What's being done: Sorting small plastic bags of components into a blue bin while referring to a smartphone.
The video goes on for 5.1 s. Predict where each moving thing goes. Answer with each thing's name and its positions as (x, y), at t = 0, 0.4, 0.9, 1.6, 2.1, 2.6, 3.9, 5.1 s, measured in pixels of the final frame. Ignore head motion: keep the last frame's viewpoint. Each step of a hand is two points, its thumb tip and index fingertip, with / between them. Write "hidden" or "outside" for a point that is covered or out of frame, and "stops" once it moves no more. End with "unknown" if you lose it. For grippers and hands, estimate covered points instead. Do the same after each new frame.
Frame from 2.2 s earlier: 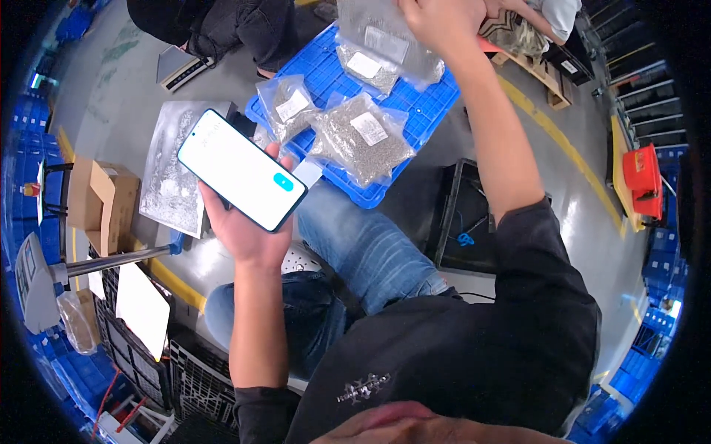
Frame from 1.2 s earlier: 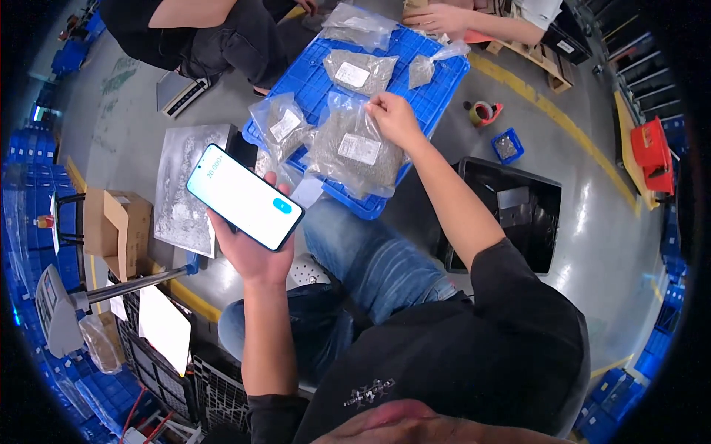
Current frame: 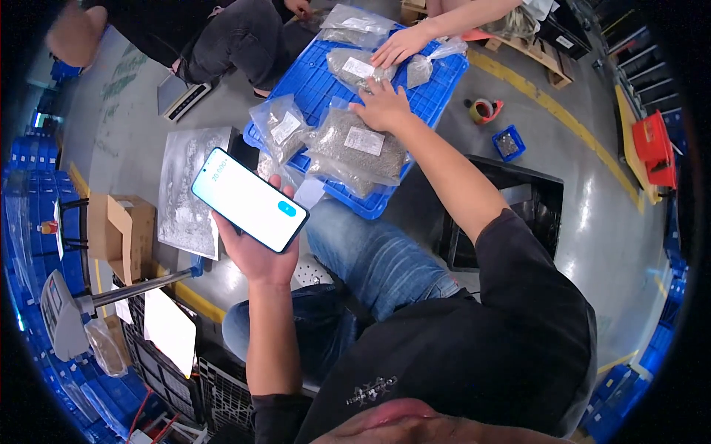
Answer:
smartphone: (250, 200) (252, 200) (250, 200) (250, 196) (251, 198) (248, 200) (248, 205) (205, 210)
medium labeled bag of components: (358, 69) (358, 69) (358, 69) (363, 73) (359, 74) (356, 73) (358, 88) (358, 88)
left hand: (214, 208)/(245, 175) (215, 207)/(246, 174) (211, 209)/(248, 173) (212, 208)/(248, 172) (215, 207)/(247, 174) (214, 210)/(244, 176) (210, 217)/(245, 180) (173, 232)/(195, 186)
right hand: (353, 105)/(362, 89) (355, 106)/(364, 96) (356, 93)/(364, 85) (358, 59)/(366, 56) (355, 61)/(363, 56) (356, 61)/(363, 57) (331, 125)/(340, 96) (284, 108)/(299, 104)

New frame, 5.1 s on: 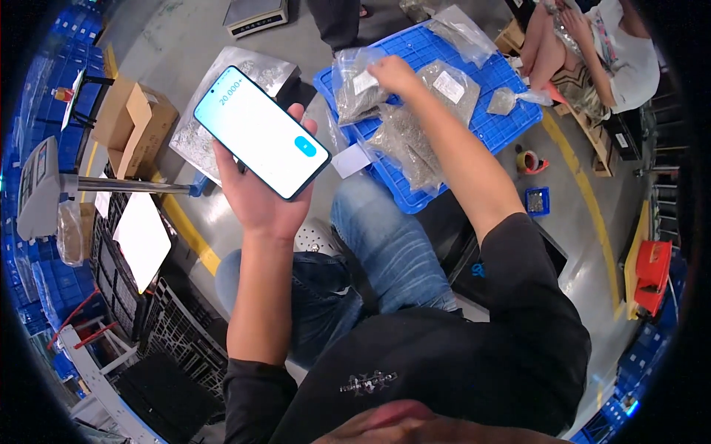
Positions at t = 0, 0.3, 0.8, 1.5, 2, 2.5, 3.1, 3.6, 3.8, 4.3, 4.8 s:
smartphone: (262, 132) (258, 134) (261, 136) (289, 133) (287, 137) (285, 136) (284, 135) stops
small labeled bag of components: (360, 85) (394, 45) (484, 73) (362, 84) (355, 88) (357, 88) (361, 88) (373, 83) stops
small knotted bag of components: (503, 101) (503, 101) (503, 101) (503, 101) (503, 101) (503, 101) (503, 101) (495, 99) (492, 98) (503, 101) (527, 134)
left hand: (214, 140)/(264, 102) (213, 142)/(262, 102) (217, 142)/(264, 105) (248, 130)/(290, 105) (247, 133)/(295, 107) (242, 135)/(292, 107) stops
right hand: (363, 72)/(376, 75) (394, 34)/(401, 43) (479, 60)/(485, 71) (366, 64)/(367, 70) (353, 83)/(368, 77) (353, 86)/(376, 76) (366, 78)/(373, 81) (494, 66)/(514, 79) (508, 84)/(520, 101) (522, 87)/(511, 86) (532, 102)/(531, 109)

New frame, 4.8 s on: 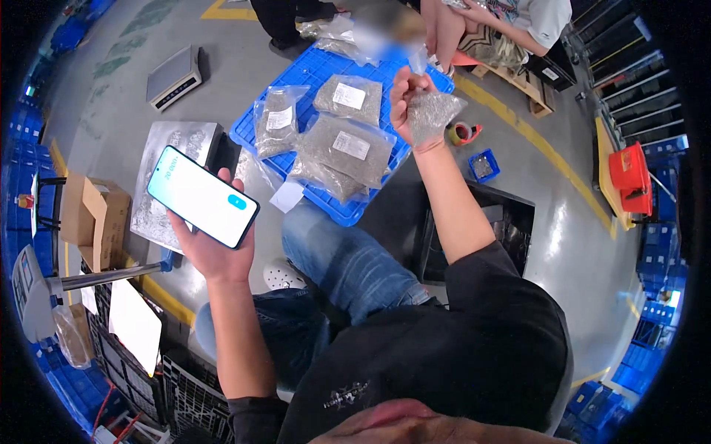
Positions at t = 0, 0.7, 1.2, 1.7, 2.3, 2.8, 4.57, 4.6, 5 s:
small knotted bag of components: (431, 111) (402, 92) hidden hidden hidden (392, 96) (395, 94) (394, 93) (399, 97)
left hand: (170, 207)/(205, 170) (171, 207)/(206, 171) (175, 204)/(203, 170) (174, 201)/(204, 170) (175, 197)/(209, 166) (169, 207)/(200, 169) (173, 205)/(207, 169) (173, 205)/(206, 170) (177, 199)/(213, 157)
right hand: (427, 78)/(427, 85) (415, 77)/(409, 82) (346, 61)/(359, 39) (339, 72)/(354, 55) (346, 59)/(354, 55) (389, 84)/(398, 80) (389, 93)/(400, 85) stops

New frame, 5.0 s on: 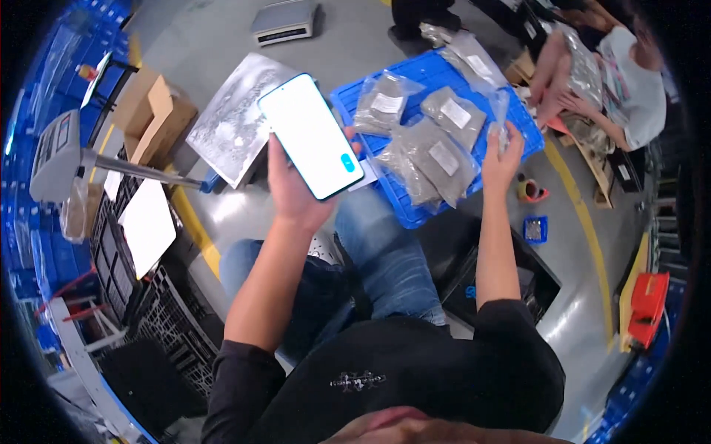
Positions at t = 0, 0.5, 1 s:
smartphone: (311, 137) (341, 140) (326, 140)
left hand: (270, 131)/(323, 109) (300, 132)/(355, 117) (280, 134)/(344, 115)
right hand: (494, 132)/(506, 125) (351, 194)/(345, 156) (366, 219)/(361, 189)

